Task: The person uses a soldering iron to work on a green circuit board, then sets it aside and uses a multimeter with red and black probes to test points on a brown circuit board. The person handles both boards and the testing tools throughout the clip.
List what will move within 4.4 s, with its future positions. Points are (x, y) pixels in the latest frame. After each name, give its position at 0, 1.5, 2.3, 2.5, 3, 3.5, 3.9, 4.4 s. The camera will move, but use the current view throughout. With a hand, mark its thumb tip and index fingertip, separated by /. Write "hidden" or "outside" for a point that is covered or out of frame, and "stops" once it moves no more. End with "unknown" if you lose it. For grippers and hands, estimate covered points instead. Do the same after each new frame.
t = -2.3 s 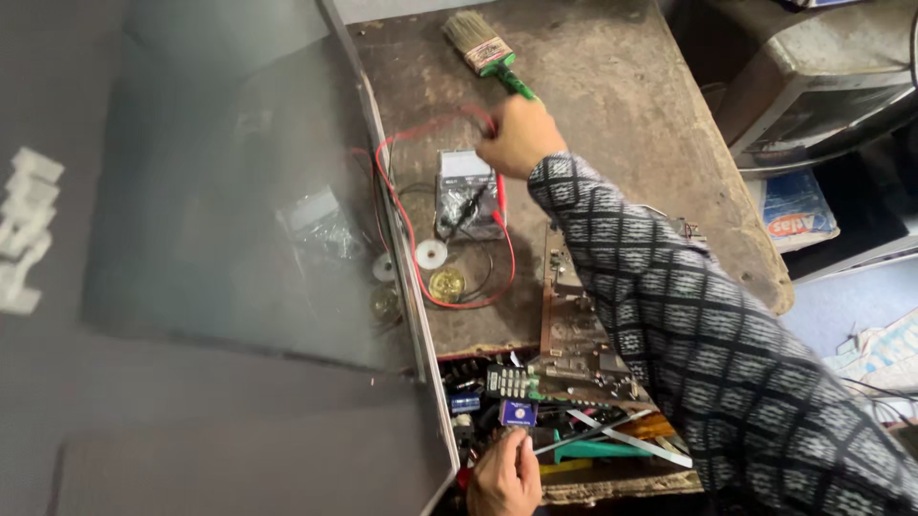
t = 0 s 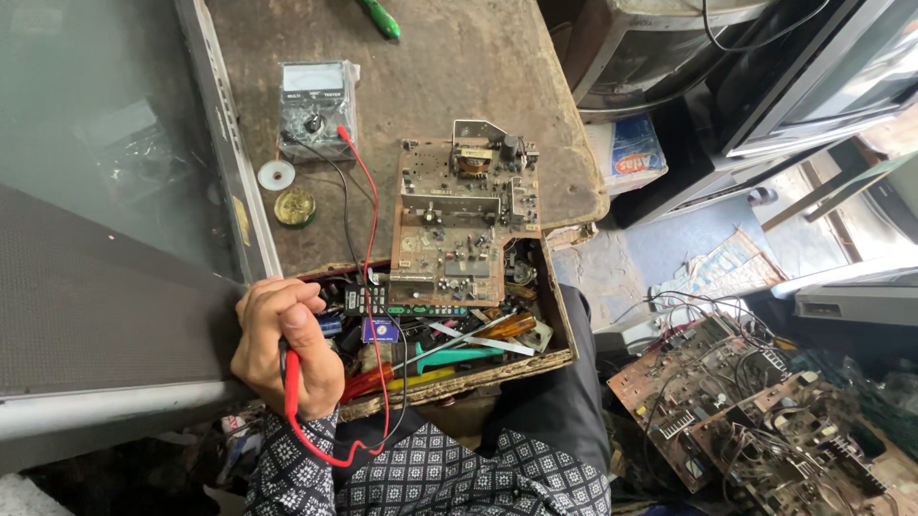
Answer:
red multimeter probe: (293, 376) (382, 301) (429, 341) (433, 337) (390, 266) (439, 206) (446, 225) (422, 221)
black multimeter probe: (283, 355) (553, 300) (590, 300) (596, 298) (582, 287) (568, 307) (570, 316) (529, 254)
left hand: (296, 298)/(308, 289) (389, 282)/(403, 266) (440, 326)/(463, 317) (454, 318)/(469, 310) (412, 260)/(401, 246) (462, 202)/(451, 194) (464, 223)/(454, 214) (439, 219)/(432, 206)
right hand: (844, 347)/(885, 320) (522, 298)/(540, 267) (557, 296)/(569, 274) (562, 291)/(575, 271) (549, 283)/(561, 263) (537, 311)/(547, 290) (563, 300)/(556, 274) (513, 254)/(523, 236)

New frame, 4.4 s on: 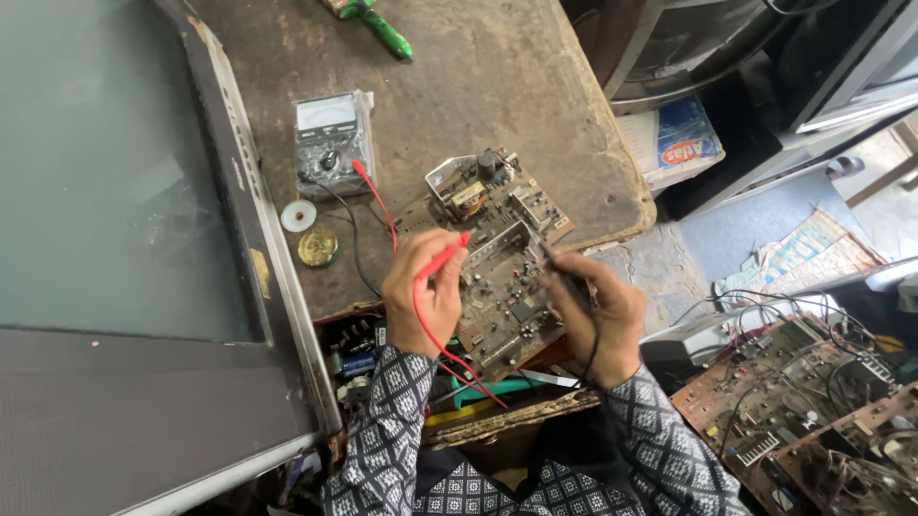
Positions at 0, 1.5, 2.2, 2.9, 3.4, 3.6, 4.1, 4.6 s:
red multimeter probe: (445, 254) (457, 227) (459, 228) (526, 319) (528, 358) (529, 354) (689, 247) (556, 202)
black multimeter probe: (567, 278) (542, 209) (540, 208) (509, 284) (504, 296) (507, 331) (403, 228) (450, 226)
left hand: (463, 249)/(454, 237) (470, 224)/(464, 216) (471, 226)/(467, 218) (509, 311)/(497, 292) (536, 349)/(527, 326) (526, 355)/(507, 311) (419, 229)/(421, 216) (467, 219)/(455, 215)
right hand: (549, 279)/(558, 258) (527, 212)/(535, 203) (533, 209)/(543, 205) (551, 287)/(549, 274) (541, 334)/(530, 310) (541, 349)/(533, 333) (664, 230)/(656, 213) (558, 210)/(553, 201)

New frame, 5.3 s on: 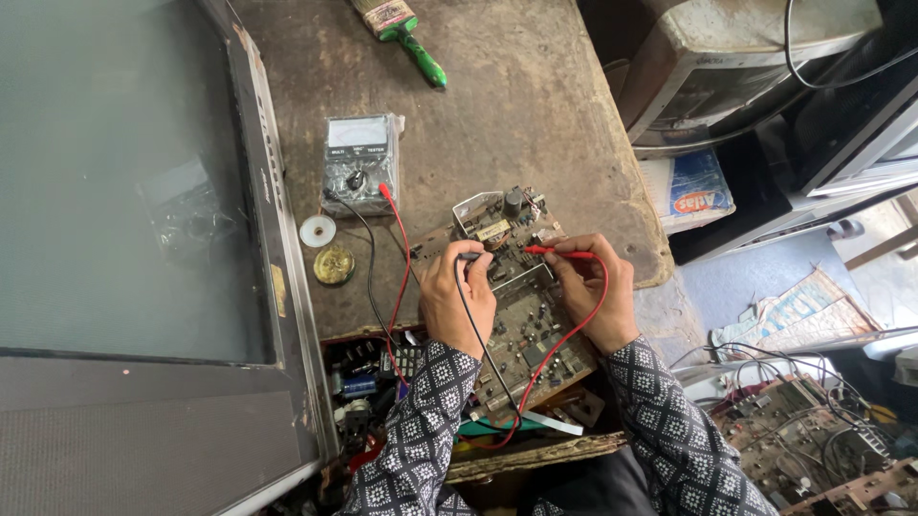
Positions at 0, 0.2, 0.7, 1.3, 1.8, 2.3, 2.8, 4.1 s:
brown circuit board: (516, 294) (516, 294) (516, 294) (516, 294) (504, 307) (494, 303) (494, 296) (494, 296)
red multimeter probe: (556, 252) (553, 252) (555, 252) (602, 279) (607, 370) (568, 409) (548, 353) (532, 325)
black multimeter probe: (472, 257) (472, 257) (475, 256) (451, 267) (450, 337) (437, 345) (469, 328) (464, 317)
left hand: (486, 254)/(476, 250) (487, 254)/(477, 249) (491, 253)/(480, 250) (460, 266)/(452, 261) (459, 340)/(458, 329) (440, 346)/(434, 337) (484, 323)/(470, 318) (474, 311)/(464, 295)
right hand: (552, 256)/(560, 248) (550, 257)/(560, 250) (550, 255)/(561, 251) (614, 292)/(640, 293) (606, 389)/(603, 362) (554, 434)/(562, 399) (546, 361)/(554, 346) (528, 328)/(532, 318)

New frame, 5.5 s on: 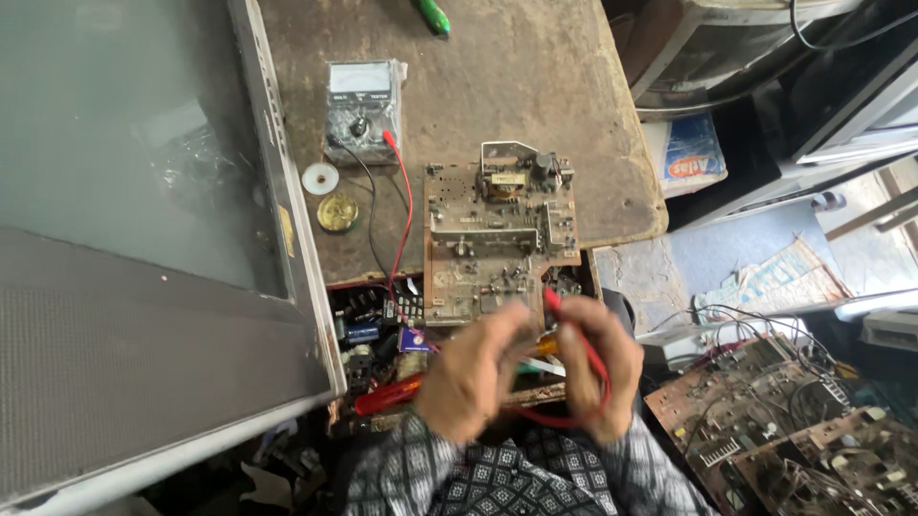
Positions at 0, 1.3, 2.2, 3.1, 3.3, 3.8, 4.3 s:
brown circuit board: (496, 238) (485, 228) (494, 217) (495, 214) stops
red multimeter probe: (559, 308) (485, 334) (453, 308) (480, 294) (496, 299) (489, 283) (491, 286)
black multimeter probe: hidden (595, 303) (639, 339) (543, 295) (570, 278) (549, 301) (548, 299)
left hand: (536, 342)/(526, 307) (506, 337)/(509, 328) (475, 305)/(469, 291) (500, 290)/(490, 275) (514, 297)/(508, 280) (507, 282)/(502, 265) (511, 280)/(505, 264)
right hand: (568, 324)/(563, 307) (579, 294)/(582, 283) (667, 312)/(625, 295) (534, 299)/(545, 288) (562, 276)/(574, 269) (538, 300)/(544, 288) (537, 297)/(544, 293)

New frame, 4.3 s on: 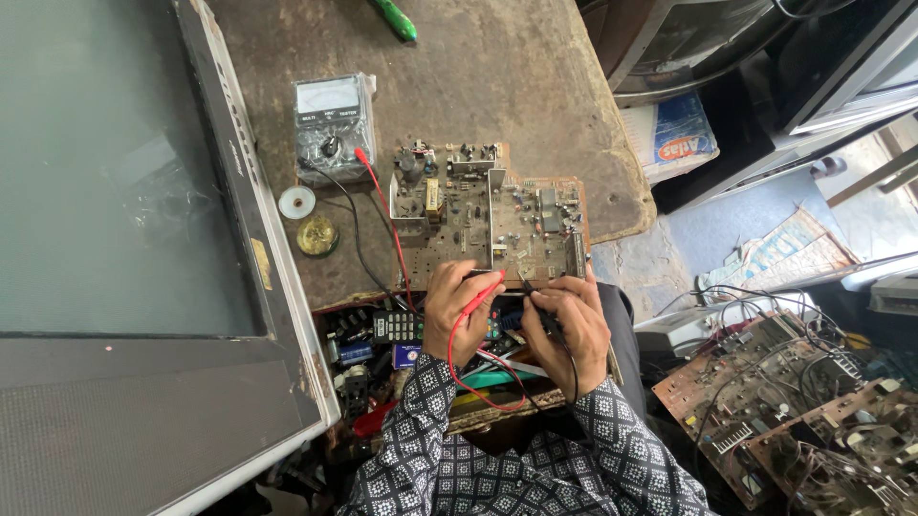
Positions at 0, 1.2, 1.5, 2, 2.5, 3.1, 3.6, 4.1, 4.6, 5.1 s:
brown circuit board: (486, 221) (486, 221) (486, 221) (486, 221) (486, 221) (486, 221) (486, 221) (486, 221) (502, 220) (509, 219)
red multimeter probe: (482, 295) (484, 291) (482, 292) (484, 290) (484, 291) (487, 295) (489, 296) (490, 296) (539, 310) (427, 254)
black multimeter probe: (541, 305) (536, 297) (536, 296) (557, 277) (550, 278) (545, 278) (544, 280) (545, 280) (615, 217) (572, 273)
left hand: (502, 288)/(494, 272) (501, 287)/(495, 271) (503, 285)/(496, 272) (500, 284)/(494, 266) (500, 287)/(494, 269) (503, 287)/(498, 268) (501, 287)/(500, 269) (504, 286)/(499, 267) (555, 303)/(547, 287) (442, 247)/(431, 234)
right hand: (530, 304)/(536, 299) (526, 299)/(529, 290) (525, 300)/(528, 288) (546, 279)/(546, 269) (539, 279)/(556, 278) (536, 279)/(549, 277) (535, 283)/(546, 279) (536, 283)/(547, 279) (606, 221)/(624, 219) (529, 291)/(557, 265)

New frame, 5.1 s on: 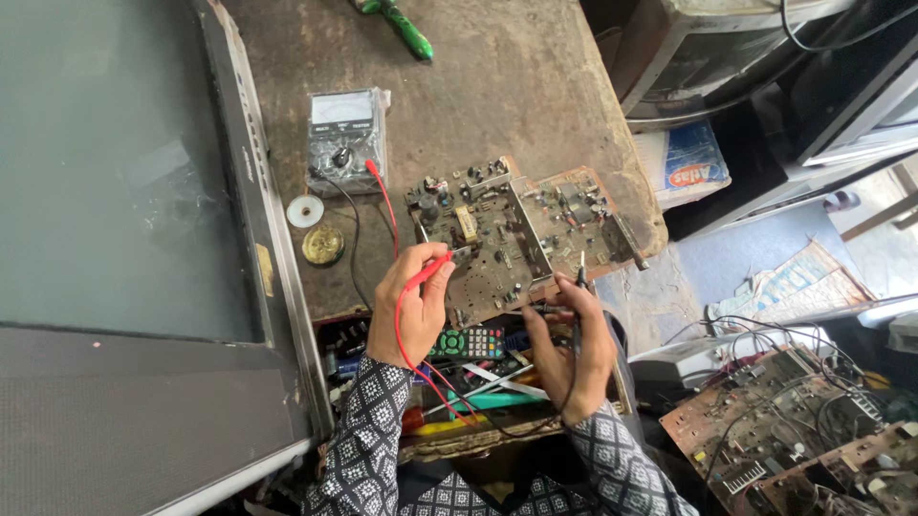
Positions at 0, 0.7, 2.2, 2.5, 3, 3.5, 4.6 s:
brown circuit board: (516, 236) (516, 256) (507, 267) stops
red multimeter probe: (432, 268) (496, 345) (460, 282) (463, 293) (470, 306) (471, 294) (478, 289)
black multimeter probe: (579, 294) (601, 255) (574, 330) (589, 359) (588, 327) (563, 302) (566, 291)
left hand: (447, 262)/(437, 248) (520, 344)/(514, 330) (480, 279)/(469, 272) (489, 290)/(477, 273) (493, 300)/(481, 288) (490, 292)/(480, 280) (501, 293)/(491, 275)
right hand: (535, 311)/(564, 285) (581, 257)/(585, 237) (545, 353)/(559, 323) (581, 361)/(582, 331) (577, 326)/(582, 313) (555, 305)/(556, 291) (559, 295)/(563, 281)

